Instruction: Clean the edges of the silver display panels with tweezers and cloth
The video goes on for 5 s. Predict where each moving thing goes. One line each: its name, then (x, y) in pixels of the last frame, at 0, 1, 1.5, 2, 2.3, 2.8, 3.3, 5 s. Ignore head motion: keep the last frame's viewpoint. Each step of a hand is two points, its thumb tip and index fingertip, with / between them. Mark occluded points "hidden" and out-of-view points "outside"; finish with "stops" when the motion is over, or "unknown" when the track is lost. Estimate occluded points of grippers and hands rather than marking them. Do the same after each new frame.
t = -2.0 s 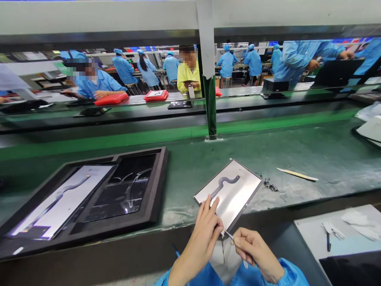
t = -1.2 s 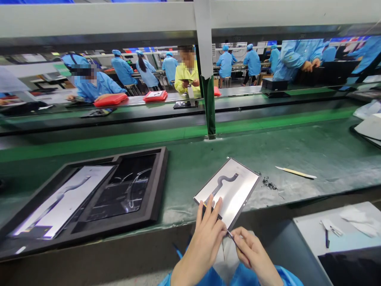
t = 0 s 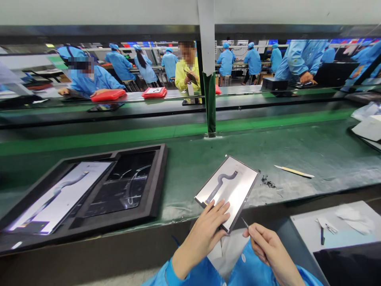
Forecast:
silver display panel with ribbon cable: (228, 191) (228, 189) (228, 189) (228, 189) (227, 189) (226, 187) (226, 187) (221, 181)
metal tweezers: (249, 229) (268, 215) (278, 219) (255, 243) (250, 239) (253, 234) (252, 234) (288, 176)
left hand: (225, 228)/(231, 217) (246, 183)/(252, 177) (263, 174)/(273, 173) (223, 235)/(235, 209) (231, 226)/(237, 213) (233, 224)/(239, 212) (234, 224)/(239, 212) (237, 204)/(240, 191)
right hand: (250, 225)/(245, 239) (266, 217)/(261, 218) (276, 220)/(271, 224) (252, 243)/(246, 236) (251, 240)/(246, 240) (254, 234)/(247, 234) (255, 234)/(248, 236) (289, 171)/(285, 175)

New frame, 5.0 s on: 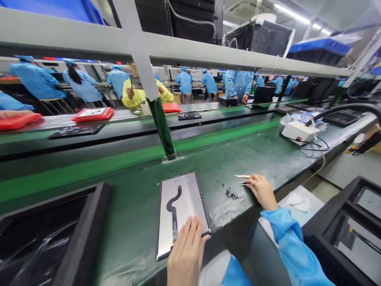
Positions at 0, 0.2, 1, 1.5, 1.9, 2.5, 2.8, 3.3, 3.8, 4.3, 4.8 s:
small white cloth: hidden hidden hidden (239, 220) (214, 251) (216, 266) (221, 230) (219, 224) (217, 222) stops
right hand: (246, 178)/(244, 183) (268, 192)/(262, 186) (278, 203)/(284, 202) (248, 235)/(241, 226) (226, 256)/(219, 258) (222, 270)/(217, 273) (229, 231)/(221, 230) (226, 224)/(221, 228) (223, 226)/(218, 224) stops

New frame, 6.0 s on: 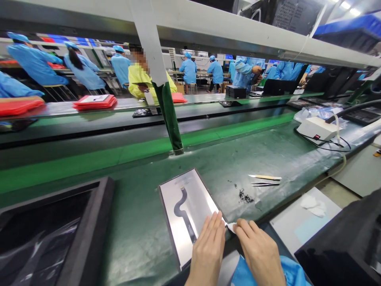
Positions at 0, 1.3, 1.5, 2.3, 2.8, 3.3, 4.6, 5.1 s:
right hand: (243, 235)/(234, 231) (244, 229)/(234, 233) (243, 229)/(234, 233) (243, 233)/(234, 233) (242, 233)/(235, 234) (241, 232)/(234, 234) (241, 224)/(236, 234) (244, 226)/(237, 235)

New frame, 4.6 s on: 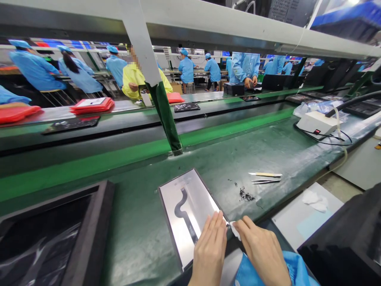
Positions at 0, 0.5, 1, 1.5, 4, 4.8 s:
metal tweezers: (266, 181) (266, 181) (266, 181) (266, 181) (267, 184) (228, 279)
small white cloth: (235, 229) (233, 226) (235, 227) (234, 228) hidden (308, 229)
left hand: (222, 230)/(227, 220) (222, 229)/(226, 219) (222, 229)/(226, 219) (222, 229)/(227, 220) (209, 255)/(216, 247) (205, 267)/(215, 252)
right hand: (242, 223)/(238, 233) (246, 225)/(239, 233) (245, 224)/(238, 233) (244, 224)/(238, 232) (265, 177)/(261, 179) (233, 274)/(225, 272)

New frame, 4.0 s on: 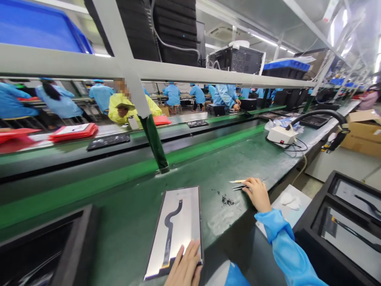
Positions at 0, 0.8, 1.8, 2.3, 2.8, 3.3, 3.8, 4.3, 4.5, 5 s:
metal tweezers: (242, 188) (210, 272) (207, 269) (209, 270) (207, 271) (207, 271) (207, 269) (211, 257) (211, 260) (213, 260)
left hand: (196, 261)/(202, 253) (192, 272)/(200, 256) (193, 272)/(200, 255) (193, 271)/(200, 254) (193, 270)/(200, 255) (193, 270)/(200, 255) (193, 270)/(201, 255) (193, 270)/(201, 254) (193, 270)/(201, 254) (202, 261)/(205, 257)
right hand: (243, 183)/(240, 185) (217, 274)/(211, 275) (215, 269)/(212, 278) (207, 269)/(217, 279) (206, 271)/(215, 280) (207, 270)/(214, 280) (208, 266)/(215, 277) (210, 253)/(217, 265) (210, 259)/(217, 269) (215, 264)/(211, 264)

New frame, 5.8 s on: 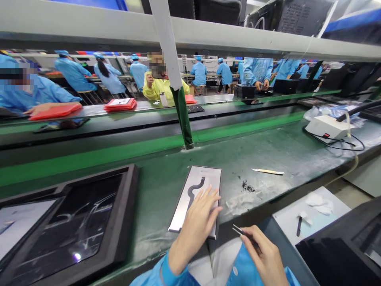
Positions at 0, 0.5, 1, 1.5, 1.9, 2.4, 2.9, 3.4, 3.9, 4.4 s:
metal tweezers: (244, 234) (233, 239) (232, 237) (233, 237) (235, 235) (232, 237) stops
left hand: (218, 208)/(221, 200) (213, 234)/(217, 222) (214, 234)/(217, 222) unknown
right hand: (242, 237)/(238, 235) (234, 239)/(229, 240) (233, 237)/(229, 240) (231, 233)/(231, 244) (231, 232)/(232, 242) (232, 234)/(230, 242) (231, 232)/(232, 243) (227, 235)/(233, 243) (231, 235)/(231, 243) (232, 237)/(231, 242)

